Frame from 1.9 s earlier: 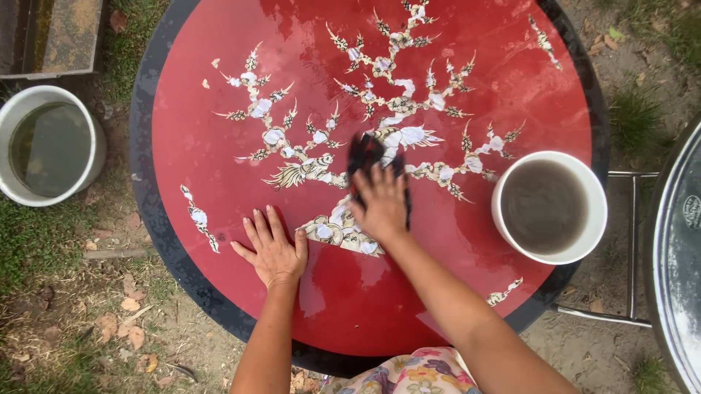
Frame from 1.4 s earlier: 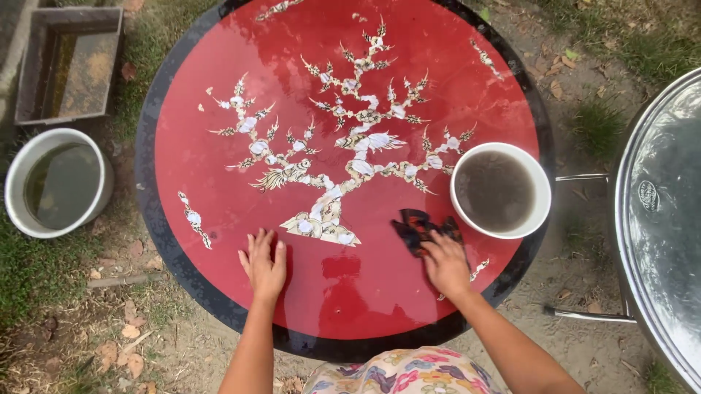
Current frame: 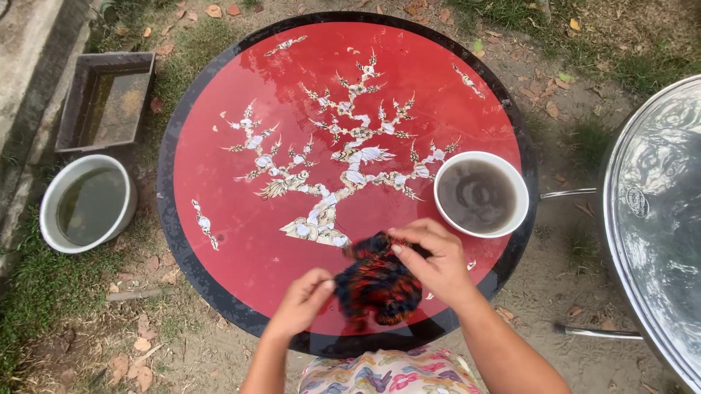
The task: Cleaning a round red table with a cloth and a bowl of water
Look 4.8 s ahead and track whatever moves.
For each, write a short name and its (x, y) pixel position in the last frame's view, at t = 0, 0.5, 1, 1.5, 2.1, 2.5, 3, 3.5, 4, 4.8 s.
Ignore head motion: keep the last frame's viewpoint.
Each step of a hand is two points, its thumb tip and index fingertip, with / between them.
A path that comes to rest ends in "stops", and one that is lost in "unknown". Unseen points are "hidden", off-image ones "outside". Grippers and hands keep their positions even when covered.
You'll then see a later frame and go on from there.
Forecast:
dark checkered cloth: (379, 280) (297, 247) (235, 201) (248, 229) (211, 129) (275, 128) (221, 135) (283, 244) (353, 261) (292, 288)
left hand: (332, 285)/(334, 290) (321, 233)/(297, 221) (234, 210)/(223, 200) (233, 233)/(216, 218) (221, 124)/(205, 112) (291, 130)/(287, 112) (214, 144)/(203, 134) (310, 250)/(300, 229) (334, 265)/(323, 244) (258, 318)/(253, 301)
right hand: (393, 247)/(389, 232) (369, 237)/(378, 214) (379, 247)/(392, 214) (365, 242)/(393, 207) (361, 249)/(392, 207) (364, 252)/(393, 211) (364, 249)/(396, 209) (366, 247)/(393, 205) (363, 287)/(353, 261) (307, 333)/(287, 312)

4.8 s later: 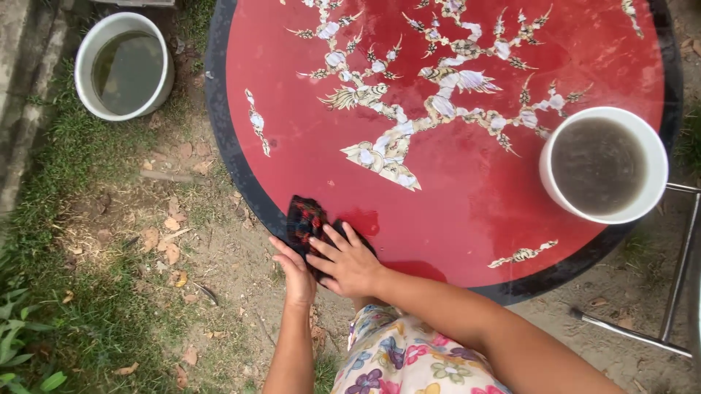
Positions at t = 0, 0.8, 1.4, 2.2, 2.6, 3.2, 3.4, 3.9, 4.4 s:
dark checkered cloth: (314, 232) (417, 206) (414, 235) (424, 224) (485, 150) (369, 143) (452, 122) (358, 142) (313, 115)
left hand: (275, 256)/(271, 235) (326, 235)/(293, 216) (395, 223)/(378, 197) (401, 221)/(378, 196) (384, 219)/(375, 195) (306, 105)/(297, 85) (311, 106)/(301, 87) (327, 130)/(325, 108) (317, 151)/(319, 118)
right hand: (323, 280)/(306, 256) (402, 237)/(409, 209) (403, 273)/(410, 242) (412, 256)/(416, 229) (460, 158)/(480, 143) (363, 162)/(372, 141) (425, 133)/(446, 119) (356, 167)/(373, 146) (391, 237)/(418, 222)

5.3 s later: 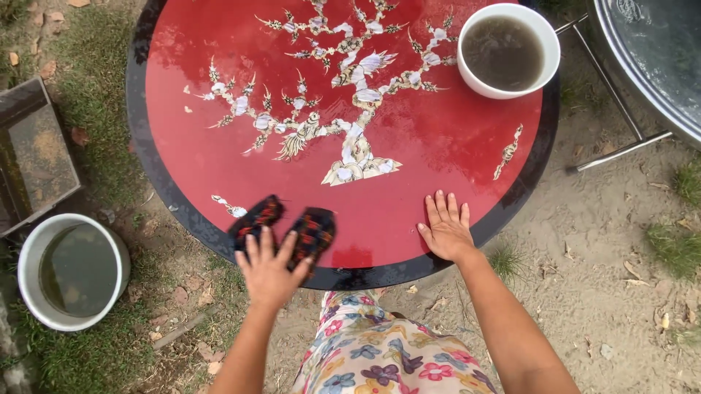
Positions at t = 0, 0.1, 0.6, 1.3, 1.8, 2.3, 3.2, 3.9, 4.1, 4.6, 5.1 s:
dark checkered cloth: (284, 233) (257, 217) (305, 166) (182, 76) (301, 93) (172, 55) (202, 187) (259, 108) (270, 143) (270, 173) (235, 138)
left hand: (310, 263)/(296, 234) (288, 241)/(271, 216) (330, 203)/(326, 173) (215, 98)/(198, 76) (301, 127)/(309, 107) (186, 70)/(181, 54) (202, 199)/(188, 180) (277, 139)/(279, 117) (279, 177)/(288, 158) (250, 125)/(247, 125) (236, 170)/(279, 140)
right hand: (419, 223)/(428, 199) (419, 224)/(428, 200) (414, 220)/(428, 198) (305, 165)/(324, 146) (305, 164)/(323, 144) (307, 165)/(325, 143) (307, 161)/(327, 144) (313, 165)/(330, 147) (310, 154)/(322, 144) (307, 181)/(314, 175) (225, 164)/(226, 155)

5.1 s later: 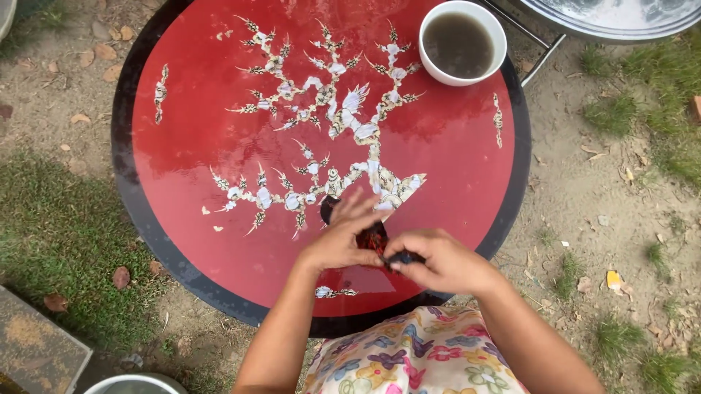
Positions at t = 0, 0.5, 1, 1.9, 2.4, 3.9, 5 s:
dark checkered cloth: (370, 236) (402, 264) (379, 287) (315, 195) (304, 191) (346, 100) (315, 208)
left hand: (387, 262)/(390, 215) (377, 276)/(377, 269) (376, 298)/(373, 285) (288, 224)/(271, 212) (314, 170)/(278, 160) (359, 81)/(351, 69) (328, 220)/(307, 195)
right hand: (397, 264)/(389, 256) (413, 288)/(404, 252) (388, 306)/(414, 301) (381, 239)/(382, 230) (393, 209)/(393, 194) (404, 165)/(421, 141) (411, 159)/(428, 135)

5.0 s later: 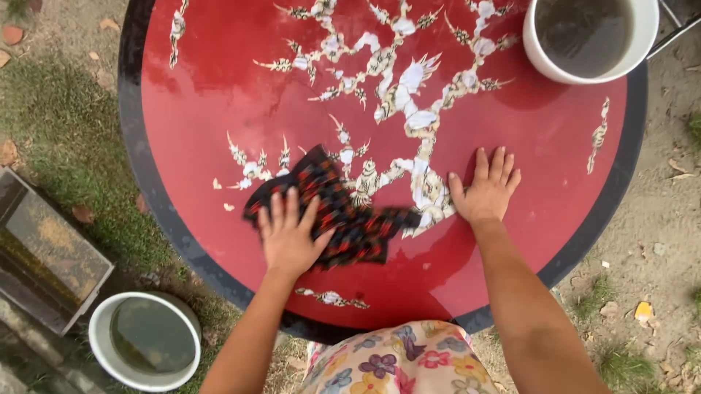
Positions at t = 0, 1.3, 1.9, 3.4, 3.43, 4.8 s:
dark checkered cloth: (323, 213) (353, 294) (431, 278) (304, 184) (292, 195) (386, 214)
left hand: (334, 231)/(317, 195) (288, 260)/(273, 238) (295, 261)/(270, 239) (242, 238)/(226, 175) (242, 238)/(226, 176) (238, 250)/(228, 182)
right hand: (452, 173)/(482, 147) (341, 326)/(342, 305) (395, 291)/(409, 275) (263, 202)/(282, 177) (254, 218)/(269, 190) (348, 204)/(377, 191)

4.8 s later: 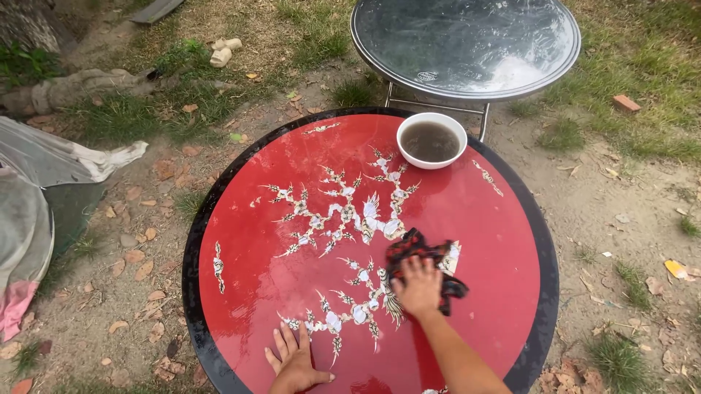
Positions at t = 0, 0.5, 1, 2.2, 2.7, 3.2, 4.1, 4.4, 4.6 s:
dark checkered cloth: (422, 271) (440, 369) (398, 306) outside (288, 373) (287, 393) (298, 291) (209, 268) (208, 271)
left hand: (334, 381)/(298, 323) (333, 378)/(314, 341) outside/(329, 357) outside/(400, 393) (332, 342)/(303, 327) outside/(307, 391) (318, 294)/(321, 271) (213, 256)/(200, 245) (210, 263)/(196, 253)
right hand: (393, 282)/(404, 263) (436, 391)/(425, 374) (376, 338)/(377, 310) (437, 374)/(432, 352) (437, 374)/(433, 350) (432, 378)/(435, 354) (343, 364)/(356, 337) (334, 363)/(350, 327) (331, 366)/(353, 327)

